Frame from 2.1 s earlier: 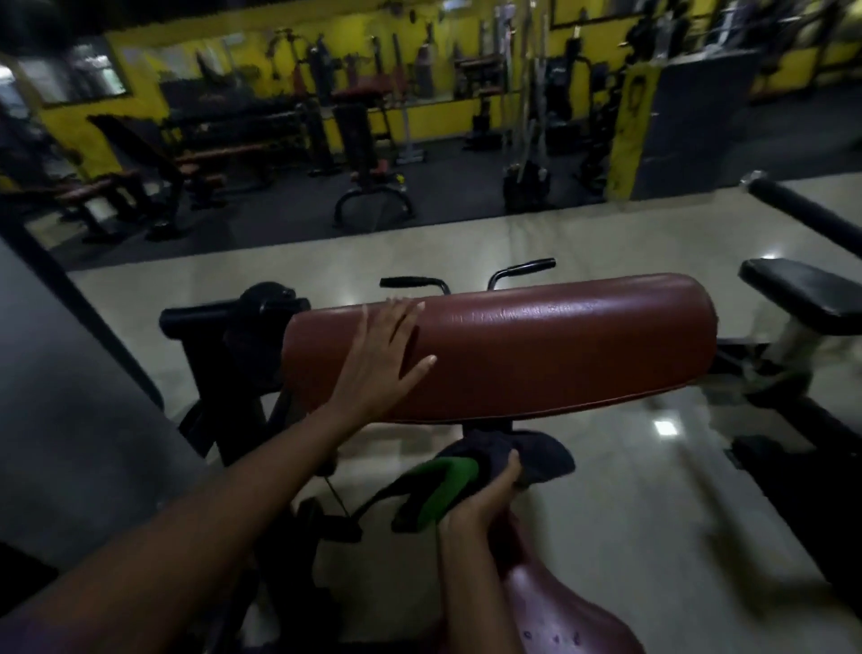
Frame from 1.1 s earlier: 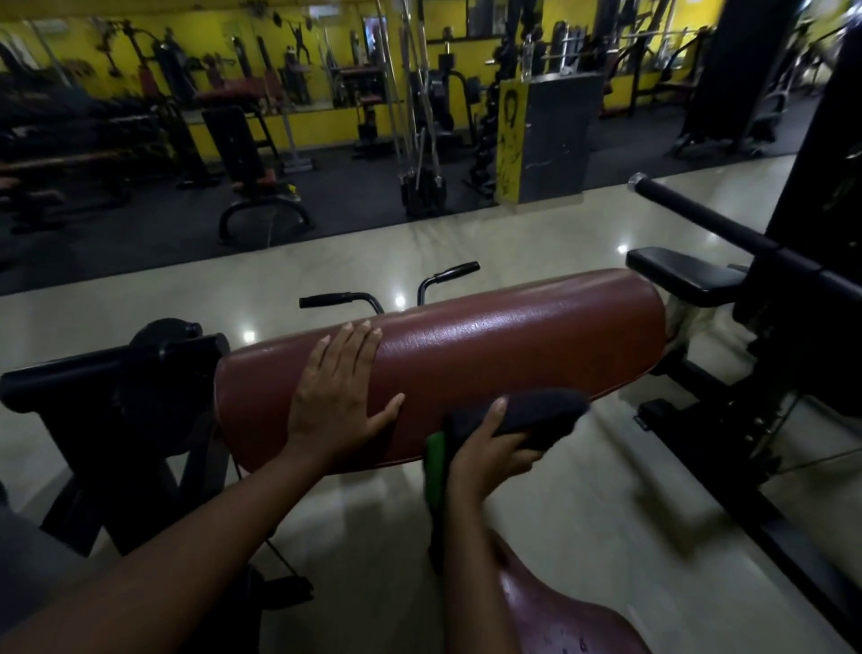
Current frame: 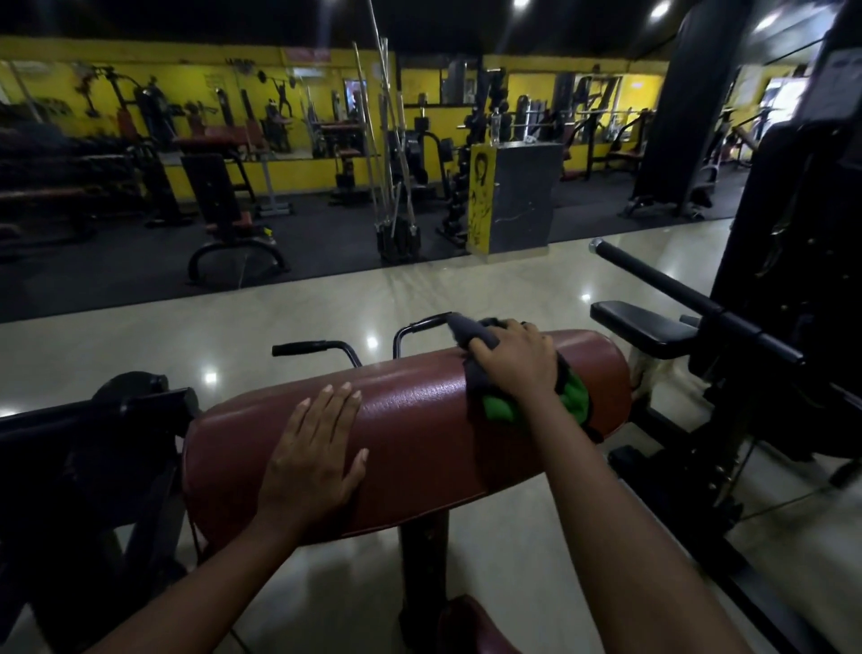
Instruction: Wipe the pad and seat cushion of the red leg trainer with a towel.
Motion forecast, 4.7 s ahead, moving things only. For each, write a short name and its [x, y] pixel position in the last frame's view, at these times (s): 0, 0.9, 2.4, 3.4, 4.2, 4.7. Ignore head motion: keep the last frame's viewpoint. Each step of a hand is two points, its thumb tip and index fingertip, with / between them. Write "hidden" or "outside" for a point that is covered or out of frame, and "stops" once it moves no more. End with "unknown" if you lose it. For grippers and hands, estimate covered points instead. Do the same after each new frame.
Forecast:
dark blue and green towel: [519, 375] [445, 428] outside outside outside outside
left hand: [358, 441]/[347, 391] [373, 449]/[351, 403] outside outside outside outside
right hand: [481, 334]/[490, 332] [423, 467]/[421, 412] outside outside outside outside

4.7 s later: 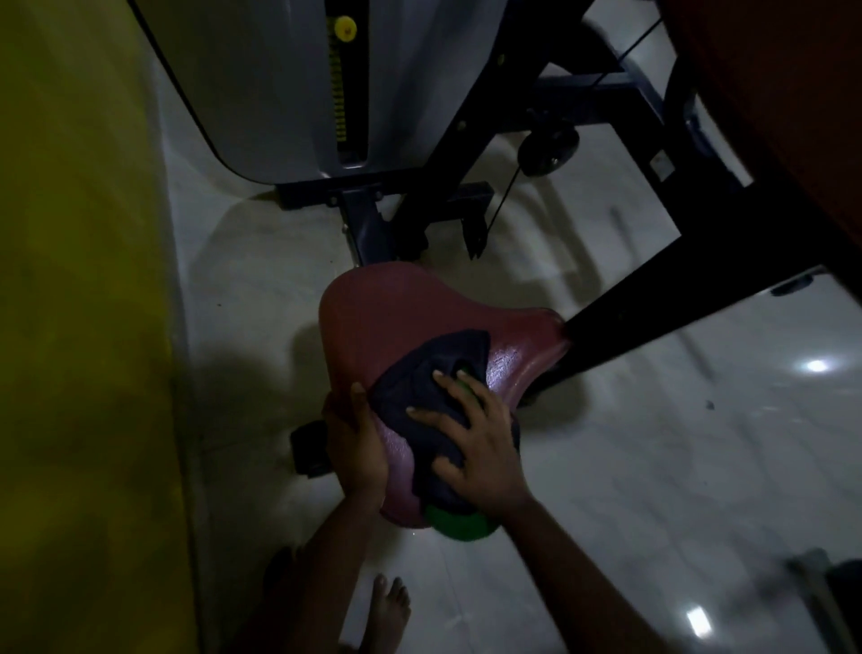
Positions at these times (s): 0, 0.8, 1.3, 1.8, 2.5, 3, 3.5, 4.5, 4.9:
dark blue and green towel: [442, 425] [523, 351] [498, 427] [491, 453] [391, 402] [372, 351] [380, 287] [424, 390] [427, 451]
left hand: [352, 385]/[340, 387] [446, 406]/[435, 357] [440, 398]/[436, 352] [442, 397]/[440, 353] [315, 439]/[344, 414] [325, 420]/[347, 410] [337, 313]/[331, 338] [334, 325]/[349, 344] [308, 404]/[323, 391]
right hand: [427, 446]/[413, 403] [516, 321]/[527, 302] [501, 406]/[526, 376] [487, 437]/[500, 400] [361, 435]/[341, 414] [341, 397]/[325, 384] [351, 282]/[337, 267] [381, 398]/[378, 362] [426, 419]/[426, 362]

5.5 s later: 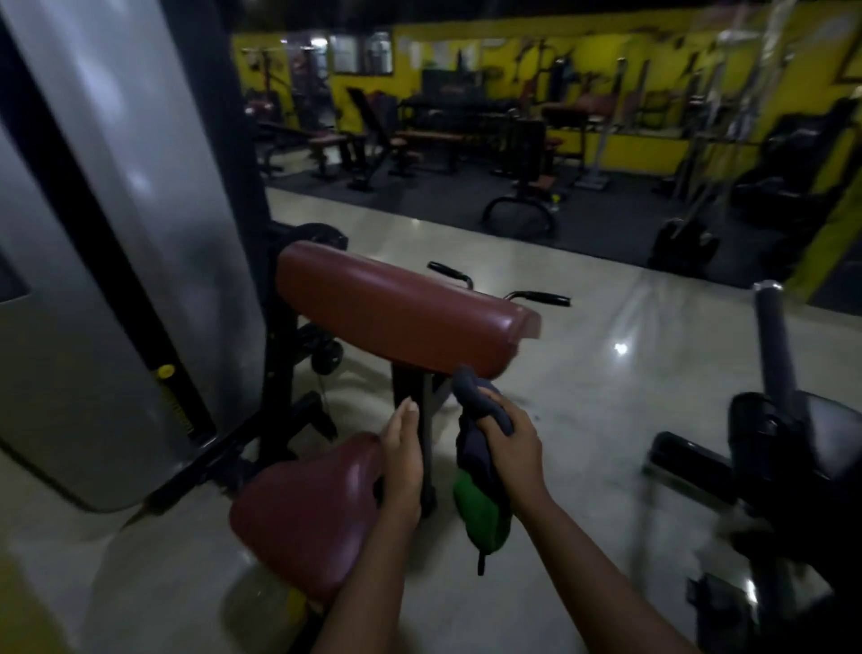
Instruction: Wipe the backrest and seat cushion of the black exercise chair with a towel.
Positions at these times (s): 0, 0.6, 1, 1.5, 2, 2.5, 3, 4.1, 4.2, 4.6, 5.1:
dark blue and green towel: [480, 458] [631, 340] [649, 282] [685, 243] [772, 225] outside outside outside outside outside outside
left hand: [417, 403]/[413, 394] [583, 274]/[581, 273] [593, 247]/[589, 250] [645, 217]/[642, 222] [747, 196]/[747, 201] outside outside outside outside outside unknown
right hand: [490, 414]/[481, 387] [653, 311]/[655, 286] [669, 260]/[673, 241] [699, 228]/[702, 215] [794, 210]/[801, 203] outside outside outside outside outside unknown

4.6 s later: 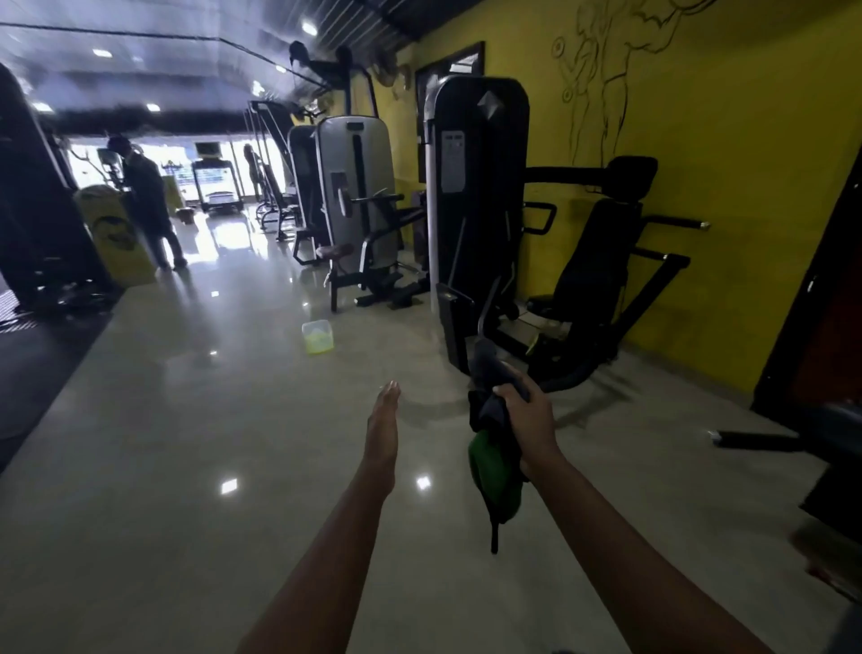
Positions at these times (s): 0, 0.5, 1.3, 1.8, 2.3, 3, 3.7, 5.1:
dark blue and green towel: [493, 429] [411, 300] [414, 248] [442, 234] [498, 222] [577, 213] [606, 206] [598, 231]
left hand: [392, 381]/[393, 375] [368, 271]/[373, 273] [396, 224]/[402, 227] [438, 218]/[444, 221] [497, 204]/[504, 207] [588, 198]/[593, 199] [597, 195]/[609, 202] [601, 204]/[603, 201]
right hand: [492, 383]/[490, 360] [418, 281]/[421, 270] [419, 237]/[423, 233] [448, 224]/[454, 222] [505, 212]/[511, 210] [585, 208]/[589, 202] [601, 210]/[605, 199] [601, 225]/[612, 225]

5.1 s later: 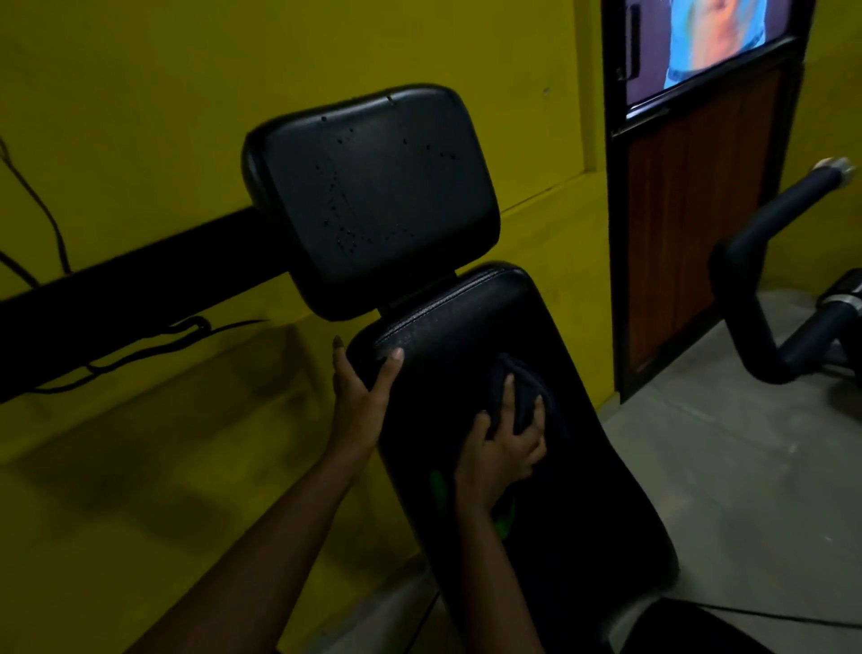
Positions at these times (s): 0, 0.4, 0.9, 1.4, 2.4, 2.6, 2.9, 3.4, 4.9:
dark blue and green towel: [501, 434] [529, 359] [541, 374] [480, 475] [589, 536] [540, 518] [539, 565] [515, 636] [594, 620]
left hand: [397, 352]/[337, 339] [407, 384]/[341, 355] [415, 397]/[350, 371] [434, 426]/[370, 407] [459, 503]/[396, 471] [463, 500]/[400, 474] [484, 538]/[418, 504] [494, 564]/[424, 528] [501, 597]/[440, 553]
right hand: [482, 408]/[512, 375] [505, 351]/[517, 304] [518, 370]/[536, 325] [447, 471]/[458, 423] [586, 508]/[622, 483] [507, 496]/[541, 459] [517, 553]/[534, 510] [493, 628]/[508, 573] [584, 605]/[607, 570]

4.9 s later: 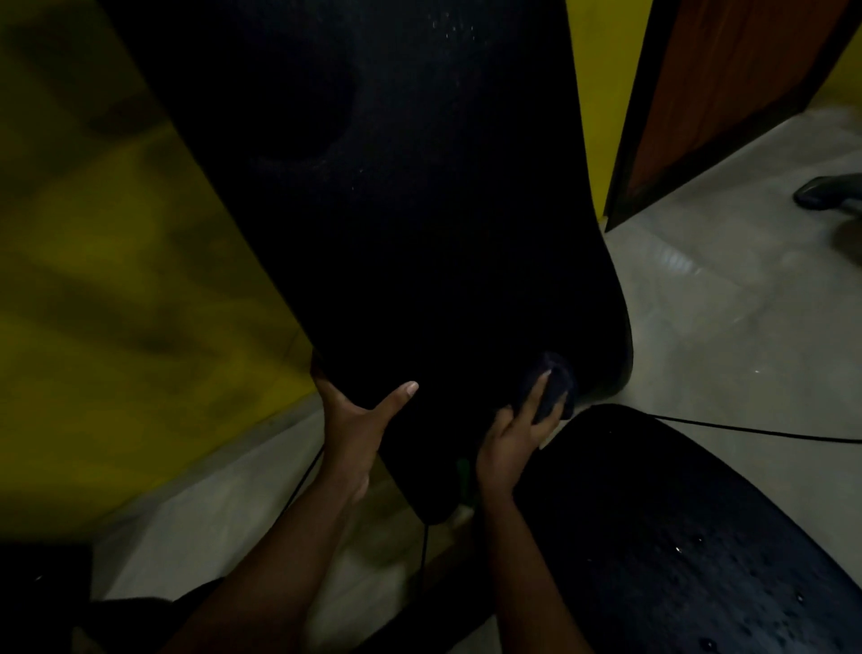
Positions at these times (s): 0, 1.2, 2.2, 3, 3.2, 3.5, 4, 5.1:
dark blue and green towel: [523, 418] outside outside [581, 162] [569, 173] [595, 308] [608, 320] [614, 339]
left hand: [412, 389]/[341, 340] [297, 19]/outside [382, 34]/outside [471, 188]/[479, 85] [522, 238]/[542, 146] [546, 303]/[576, 237] [570, 325]/[589, 261] [543, 275]/[549, 245]
right hand: [516, 404]/[550, 372] outside outside [596, 74]/[586, 39] [601, 110]/[586, 83] [626, 259]/[605, 252] [630, 270]/[616, 261] [649, 247]/[630, 217]

